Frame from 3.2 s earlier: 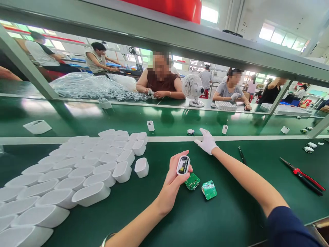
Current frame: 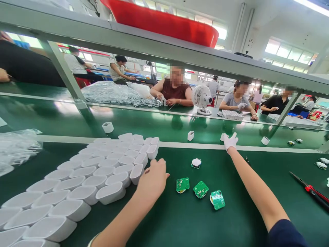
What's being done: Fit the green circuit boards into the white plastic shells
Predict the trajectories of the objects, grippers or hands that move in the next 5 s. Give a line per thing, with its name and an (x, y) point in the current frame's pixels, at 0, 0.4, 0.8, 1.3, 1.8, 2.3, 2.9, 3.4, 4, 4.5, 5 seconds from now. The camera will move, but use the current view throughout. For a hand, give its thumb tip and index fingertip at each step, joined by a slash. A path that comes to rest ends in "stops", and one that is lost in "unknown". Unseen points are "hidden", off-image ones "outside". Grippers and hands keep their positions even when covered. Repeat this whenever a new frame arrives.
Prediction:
white plastic shell: (224, 137) (126, 134) stops
white plastic shell: hidden (176, 162) (192, 168) (198, 178) (198, 181) (210, 177) (208, 176) (214, 189) (222, 194) (212, 181) (209, 183)
green circuit board with white pad: (196, 163) (202, 165) (209, 168) (204, 183) (202, 183) (210, 179) (207, 182) hidden hidden hidden (206, 184)
left hand: (167, 172)/(165, 166) (185, 166)/(178, 159) (193, 173)/(195, 158) (198, 183)/(207, 167) (198, 186)/(209, 170) (209, 190)/(208, 167) (207, 186)/(205, 167) (207, 201)/(212, 182) (202, 208)/(220, 217) (205, 189)/(207, 178) (209, 188)/(210, 183)
right hand: (220, 134)/(226, 132) (192, 167)/(196, 150) (210, 174)/(210, 157) (211, 192)/(210, 182) (206, 191)/(205, 173) (210, 184)/(210, 165) (209, 187)/(210, 168) (216, 208)/(217, 176) (215, 197)/(209, 190) (212, 189)/(204, 186) (209, 188)/(204, 187)

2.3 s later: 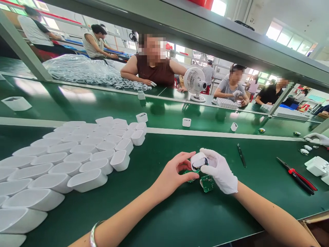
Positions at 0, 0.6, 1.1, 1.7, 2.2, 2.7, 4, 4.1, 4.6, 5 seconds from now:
white plastic shell: (198, 161) (195, 161) (199, 174) (212, 176) (200, 164) (196, 168) (189, 117) stops
green circuit board with white pad: (200, 164) (196, 167) hidden hidden hidden (196, 170) hidden hidden hidden hidden
white plastic shell: (120, 160) (120, 160) (120, 160) (120, 160) (120, 160) (120, 160) (166, 150) (165, 151) (175, 151) (176, 153)
green circuit board with white pad: (262, 130) (262, 130) (262, 130) (262, 130) (262, 130) (262, 130) (219, 127) (218, 127) (213, 149) (213, 148)
left hand: (199, 175)/(198, 152) (197, 171)/(195, 153) (196, 186)/(202, 167) (190, 193)/(208, 201) (194, 174)/(196, 163) (198, 173)/(200, 168) (168, 155)/(166, 155) (169, 154)/(164, 149) (182, 157)/(178, 147) (188, 156)/(181, 147)
right hand: (200, 169)/(201, 151) (198, 172)/(201, 153) (204, 192)/(207, 161) (205, 181)/(199, 175) (201, 174)/(193, 171) (198, 173)/(193, 172) (218, 126)/(219, 124) (217, 129)/(217, 126) (215, 154)/(213, 150) (211, 151)/(215, 141)

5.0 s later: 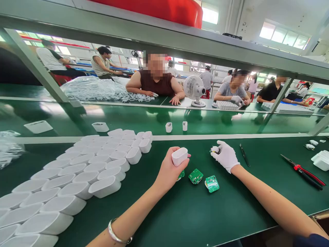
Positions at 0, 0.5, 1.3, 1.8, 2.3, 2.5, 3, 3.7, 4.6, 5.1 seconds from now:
white plastic shell: (179, 156) (187, 175) (187, 177) (187, 177) (191, 187) (196, 182) (201, 163) (200, 163) (195, 171) (193, 175)
green circuit board with white pad: (215, 150) (204, 180) (198, 179) (195, 179) (199, 191) (201, 188) (202, 168) (201, 166) (197, 173) (198, 177)
left hand: (190, 158)/(184, 150) (181, 165)/(191, 176) (185, 167)/(193, 179) (186, 166)/(193, 179) (191, 170)/(203, 174) (191, 165)/(204, 163) (202, 176)/(200, 156) (201, 175)/(199, 158) (196, 178)/(196, 165) (192, 174)/(199, 169)
right hand: (213, 152)/(217, 143) (205, 188)/(205, 179) (199, 187)/(194, 180) (197, 188)/(192, 178) (199, 205)/(192, 168) (202, 201)/(193, 166) (201, 173)/(201, 155) (200, 176)/(201, 154) (200, 182)/(197, 161) (199, 190)/(195, 181)

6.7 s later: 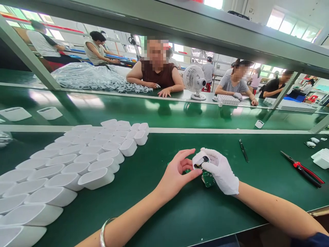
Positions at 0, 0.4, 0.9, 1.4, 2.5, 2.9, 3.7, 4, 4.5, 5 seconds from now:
white plastic shell: (200, 161) (199, 161) (199, 164) (198, 163) (198, 162) (203, 171) (201, 157) (189, 135) (173, 107) (173, 107)
green circuit board with white pad: (208, 179) (208, 179) (208, 179) (208, 179) (208, 179) (208, 179) (208, 179) (208, 179) (208, 179) (203, 172)
left hand: (202, 172)/(199, 154) (200, 165)/(200, 158) (200, 166)/(200, 168) (198, 161)/(194, 170) (197, 163)/(195, 161) (189, 180)/(195, 176) (193, 162)/(194, 155) (142, 154)/(136, 154) (135, 158)/(145, 155) (155, 149)/(158, 142)
right hand: (199, 166)/(200, 154) (200, 162)/(198, 153) (198, 163)/(195, 161) (203, 162)/(199, 151) (202, 169)/(201, 153) (205, 173)/(203, 161) (201, 160)/(198, 154) unknown

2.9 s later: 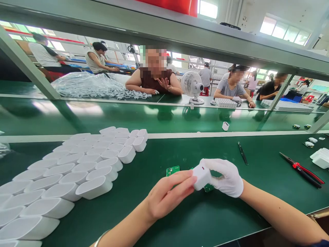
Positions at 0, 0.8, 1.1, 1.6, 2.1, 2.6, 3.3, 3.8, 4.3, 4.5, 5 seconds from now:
white plastic shell: (201, 176) (199, 161) (187, 140) (171, 113) stops
green circuit board with white pad: (209, 187) (209, 187) (209, 187) (209, 187) (203, 176) (204, 182) (213, 167) (204, 163) (207, 162) (208, 162) (209, 155)
left hand: (188, 185)/(194, 181) (192, 167)/(193, 159) (141, 160)/(135, 161) (135, 165)/(145, 161) (154, 155)/(157, 148) (166, 155)/(173, 148) (174, 155)/(171, 148) (172, 158)/(170, 147) (172, 158)/(169, 148) (172, 158)/(169, 148) (175, 160)/(170, 149)
right hand: (204, 177)/(201, 165) (200, 164)/(196, 158) unknown

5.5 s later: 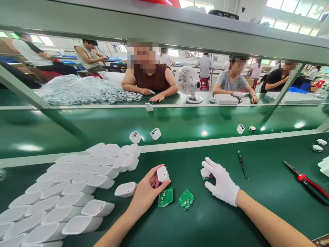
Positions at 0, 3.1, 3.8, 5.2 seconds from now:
white plastic shell: (163, 174) hidden (176, 161) (186, 197)
green circuit board with white pad: (206, 174) (216, 170) (195, 179) (195, 179)
green circuit board with white pad: (252, 128) (252, 128) (252, 128) (193, 207)
right hand: (210, 181)/(202, 165) (211, 170)/(211, 161) (199, 163)/(201, 161) (198, 220)/(197, 206)

